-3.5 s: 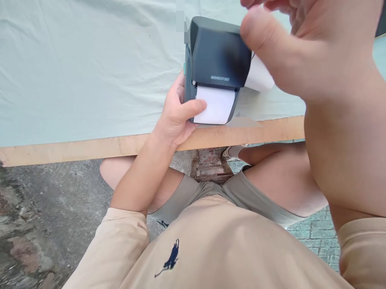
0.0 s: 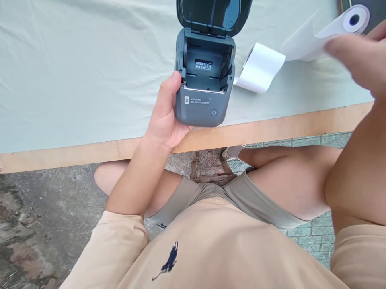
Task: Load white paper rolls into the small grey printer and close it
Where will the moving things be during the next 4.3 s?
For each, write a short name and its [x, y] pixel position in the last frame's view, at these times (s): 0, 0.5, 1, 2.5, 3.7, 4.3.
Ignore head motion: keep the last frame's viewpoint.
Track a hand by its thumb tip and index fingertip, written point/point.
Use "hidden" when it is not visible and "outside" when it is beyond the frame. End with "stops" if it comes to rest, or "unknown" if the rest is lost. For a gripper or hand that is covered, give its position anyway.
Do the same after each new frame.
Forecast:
thin white paper roll with wide black core: [263, 67] [258, 73] [215, 109] hidden [208, 72] [205, 105]
left hand: [178, 59]/[209, 66] [176, 58]/[207, 66] [172, 58]/[205, 72] [199, 88]/[195, 77] [209, 91]/[200, 79] [174, 52]/[202, 65]

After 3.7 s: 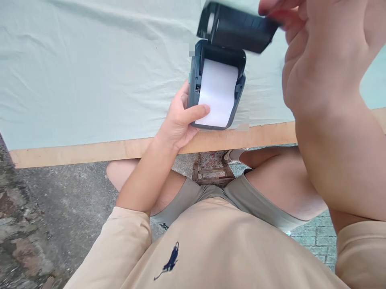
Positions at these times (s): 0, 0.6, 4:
thick white paper roll with narrow core: [345, 39] [345, 39] [242, 118]
thin white paper roll with wide black core: [219, 80] [213, 109] hidden
left hand: [217, 96]/[208, 84] [186, 61]/[211, 72] [192, 70]/[217, 82]

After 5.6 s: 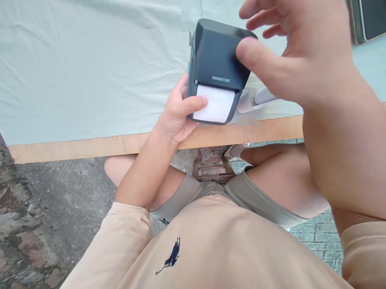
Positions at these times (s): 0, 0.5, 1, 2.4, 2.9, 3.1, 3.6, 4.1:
thick white paper roll with narrow core: [215, 102] [213, 102] [212, 101] [224, 76] [263, 62] [278, 57] [336, 36] [336, 36]
thin white paper roll with wide black core: [263, 97] [263, 97] [263, 97] [263, 97] [263, 97] [263, 97] [275, 88] hidden
left hand: [214, 93]/[210, 75] [203, 66]/[211, 73] [188, 43]/[218, 60] [208, 64]/[217, 68] [198, 48]/[218, 69] [200, 52]/[218, 68] [207, 53]/[225, 64] [207, 57]/[221, 76]
right hand: [239, 41]/[227, 20] [216, 83]/[216, 34] [230, 59]/[214, 30] [233, 76]/[224, 62] unknown

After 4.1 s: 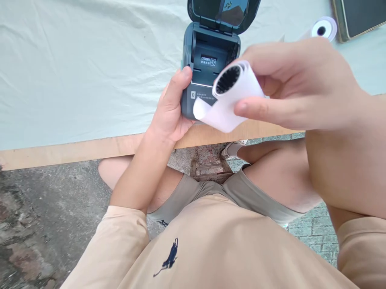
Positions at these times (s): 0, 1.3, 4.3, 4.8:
thick white paper roll with narrow core: [320, 31] [320, 31] [320, 31] [279, 67]
thin white paper roll with wide black core: [237, 87] [210, 87] [243, 101] [243, 101]
left hand: [197, 56]/[213, 74] [205, 85]/[205, 72] [184, 45]/[213, 66] [183, 55]/[211, 70]
right hand: [225, 108]/[223, 103] [265, 4]/outside [295, 62]/[310, 21] [238, 96]/[223, 48]

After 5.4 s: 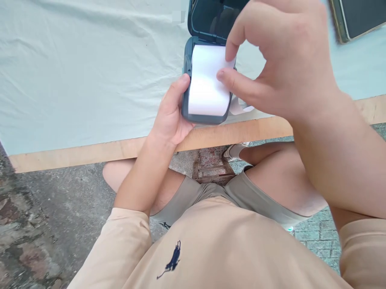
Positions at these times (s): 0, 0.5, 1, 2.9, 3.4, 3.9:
thick white paper roll with narrow core: [212, 64] [214, 64] [223, 50] [212, 64] [213, 70] [210, 103]
left hand: [191, 59]/[209, 71] [192, 59]/[205, 76] [188, 60]/[206, 78] [206, 87]/[202, 78] [209, 96]/[200, 79] [206, 90]/[201, 80]
right hand: [218, 76]/[218, 58] [223, 78]/[213, 38] [226, 77]/[216, 39] [236, 62]/[226, 62] unknown

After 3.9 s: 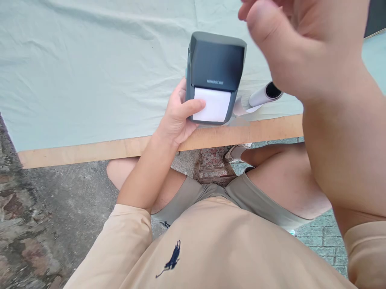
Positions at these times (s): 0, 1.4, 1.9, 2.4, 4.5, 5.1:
thick white paper roll with narrow core: [213, 104] [204, 109] [213, 69] [212, 68] [320, 49] [320, 49]
thin white paper roll with wide black core: [265, 94] [265, 94] [265, 94] [265, 94] [265, 94] [298, 84]
left hand: [210, 91]/[205, 80] [174, 55]/[203, 73] [172, 54]/[201, 66] [172, 52]/[209, 71] [175, 52]/[210, 75] [178, 53]/[210, 75]

